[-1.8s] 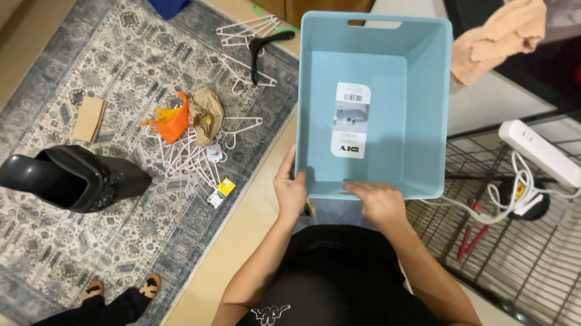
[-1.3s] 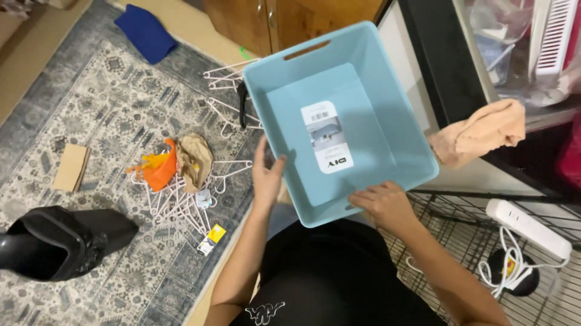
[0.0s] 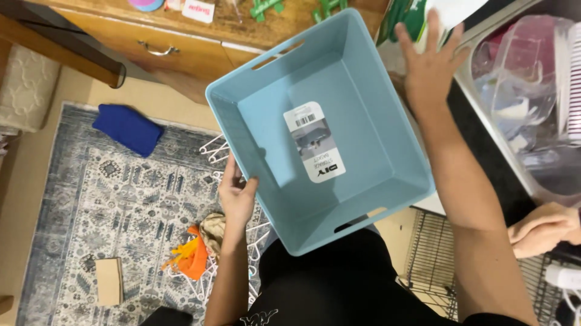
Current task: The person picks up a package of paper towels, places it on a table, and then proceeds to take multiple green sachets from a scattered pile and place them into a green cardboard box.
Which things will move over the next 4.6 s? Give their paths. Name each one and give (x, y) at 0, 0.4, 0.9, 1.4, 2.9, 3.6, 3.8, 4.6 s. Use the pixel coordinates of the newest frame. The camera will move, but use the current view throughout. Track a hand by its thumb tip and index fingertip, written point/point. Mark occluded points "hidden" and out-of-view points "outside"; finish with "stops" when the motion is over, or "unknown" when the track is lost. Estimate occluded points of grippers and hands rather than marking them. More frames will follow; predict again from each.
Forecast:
light blue storage basket: (320, 134) (329, 118) (360, 98) (374, 82) (449, 9) stops
green and white paper towel pack: (422, 18) (441, 7) (522, 14) (504, 50) (234, 116) outside outside outside
left hand: (256, 180)/(235, 145) (263, 162)/(244, 126) (305, 140)/(281, 102) (342, 113)/(323, 74) (187, 132)/(156, 106) (111, 64)/(90, 62) (67, 38)/(49, 39) outside
right hand: (407, 53)/(399, 24) (432, 52)/(431, 45) outside (562, 112)/(564, 117) (317, 121)/(326, 118) outside outside outside

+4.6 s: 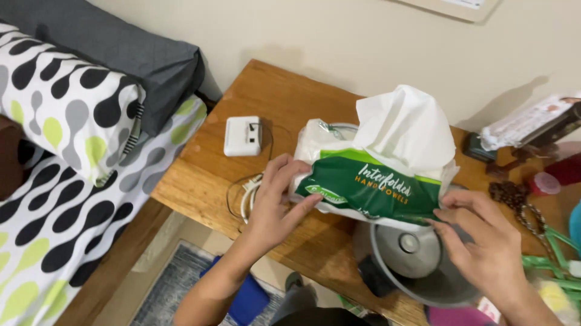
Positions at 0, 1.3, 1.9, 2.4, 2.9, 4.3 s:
green and white paper towel pack: (374, 177) (324, 111) (328, 104) (321, 95) (321, 95) hidden
left hand: (317, 197)/(307, 169) (307, 132)/(306, 127) (308, 130)/(312, 114) (303, 146)/(312, 122) (327, 256)/(358, 229) outside
right hand: (438, 225)/(439, 216) (338, 130)/(351, 135) (340, 133)/(347, 120) (331, 161)/(334, 134) (331, 273)/(362, 233) outside

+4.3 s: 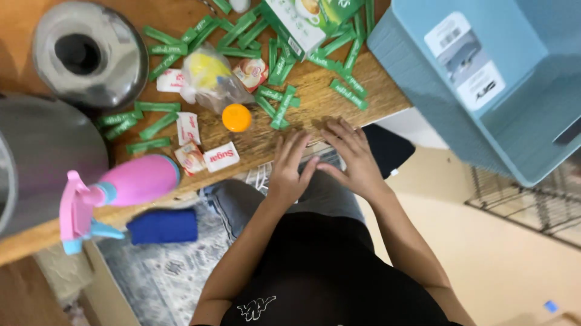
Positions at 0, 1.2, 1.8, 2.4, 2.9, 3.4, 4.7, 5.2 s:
light blue storage basket: (499, 77) (453, 91) (496, 92) (512, 62) stops
green cardboard stevia box: (309, 16) (309, 16) (309, 16) (309, 16) (309, 16) (309, 16) (322, 105) (311, 112)
left hand: (317, 157)/(311, 133) (365, 130)/(357, 93) (408, 108)/(404, 75) (359, 97)/(353, 76) (346, 92)/(325, 76) (322, 52)/(297, 32) (328, 138)/(284, 112) (364, 168)/(362, 159)
right hand: (315, 166)/(320, 131) (346, 137)/(363, 109) (369, 122)/(392, 88) (366, 85)/(371, 63) (366, 82)/(389, 47) (363, 89)/(372, 59) (335, 142)/(348, 105) (353, 127)/(353, 95)

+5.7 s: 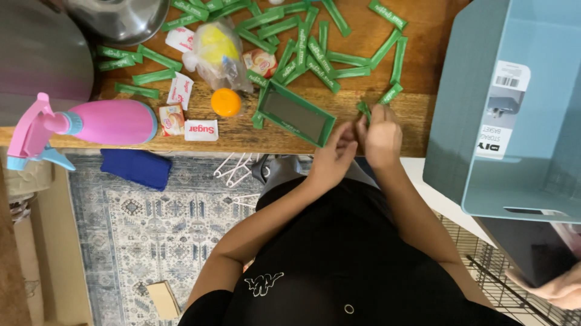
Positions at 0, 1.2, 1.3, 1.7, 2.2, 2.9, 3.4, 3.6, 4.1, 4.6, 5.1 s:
green cardboard stevia box: (295, 113) (295, 113) (295, 113) (295, 113) (295, 113) (300, 127) (304, 125) (300, 129) (291, 101) (293, 107) (294, 108)
small bunch of green sachets: (364, 110) (338, 124) (342, 121) (350, 143) (313, 143) (312, 148) (310, 153) hidden hidden hidden hidden
green sachet: (391, 93) (360, 110) (355, 119) hidden hidden hidden hidden hidden hidden hidden hidden
green sachet: (322, 74) (322, 74) (322, 74) (322, 74) (322, 74) (322, 74) (322, 74) (322, 74) (326, 78) (328, 80) (334, 94)
green sachet: (349, 60) (349, 60) (349, 60) (349, 60) (349, 60) (349, 60) (349, 60) (349, 60) (349, 60) (353, 75) (357, 91)
green sachet: (388, 15) (388, 15) (388, 15) (388, 15) (388, 15) (388, 15) (388, 15) (388, 15) (388, 15) (387, 40) (370, 64)
left hand: (355, 145)/(349, 124) (348, 126)/(349, 116) (353, 124)/(353, 119) (360, 148)/(368, 127) (320, 139)/(331, 115) (278, 120)/(270, 104) (292, 123)/(295, 115) (300, 134)/(288, 112) (288, 129)/(261, 101) (286, 132)/(271, 104) (292, 132)/(283, 110)
right hand: (362, 117)/(370, 112) (361, 122)/(366, 123) (358, 131)/(361, 132) (361, 158)/(361, 144) (312, 145)/(309, 127) (330, 151)/(326, 147) (326, 155)/(325, 144) (328, 154)/(330, 144) (329, 102)/(326, 98) (333, 88)/(340, 81) (339, 96)/(342, 98)

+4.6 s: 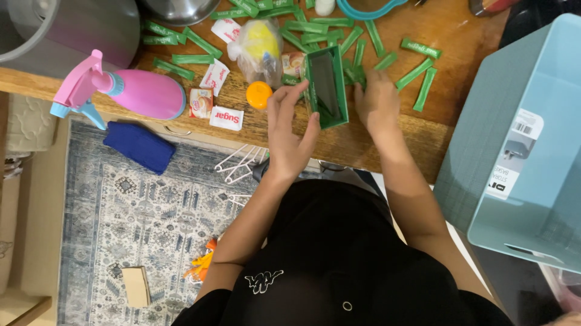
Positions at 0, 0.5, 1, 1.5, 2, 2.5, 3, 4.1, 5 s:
green cardboard stevia box: (326, 88) (327, 89) (325, 81) (328, 86) (323, 80) (321, 87) (318, 95) (323, 101) (335, 62)
green sachet: (356, 76) (370, 81) (326, 107) hidden hidden hidden hidden hidden hidden
green sachet: (382, 77) (388, 86) (352, 107) (373, 104) (327, 107) hidden hidden hidden hidden
green sachet: hidden hidden hidden hidden hidden hidden (344, 85) (333, 116) hidden
left hand: (313, 112)/(306, 80) (318, 113)/(316, 88) (330, 119)/(326, 97) (328, 111)/(326, 104) (326, 117)/(323, 94) (313, 112)/(290, 75) (310, 108)/(295, 70) (320, 119)/(306, 88) (326, 130)/(319, 112)
right hand: (357, 87)/(365, 81) (370, 88)/(372, 91) (331, 111)/(336, 111) (377, 104)/(353, 80) (327, 112)/(324, 104) (352, 83)/(349, 67) (339, 91)/(344, 83) (337, 130)/(330, 128) (344, 117)/(358, 101)

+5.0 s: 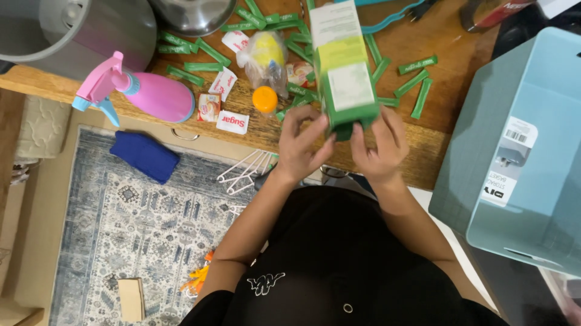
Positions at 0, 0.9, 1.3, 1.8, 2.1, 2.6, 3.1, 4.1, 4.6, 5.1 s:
green cardboard stevia box: (345, 72) (327, 74) (314, 56) stops
few green sachets: hidden hidden hidden (339, 71) (340, 95) (372, 88) (335, 84) (324, 76) (324, 73) (324, 70)
left hand: (334, 136)/(329, 118) (323, 114)/(313, 83) (310, 92)/(297, 53) (305, 88)/(286, 52) (306, 92)/(286, 54) (308, 94)/(288, 58) (307, 93)/(289, 58) (309, 94)/(291, 59) stops
right hand: (352, 123)/(366, 108) (341, 108)/(348, 91) (330, 87)/(337, 64) (337, 93)/(338, 78) (346, 101)/(346, 94) (362, 88)/(373, 83) (333, 87)/(347, 93) (327, 82)/(327, 75) (327, 85)/(324, 80) (332, 85)/(330, 76)

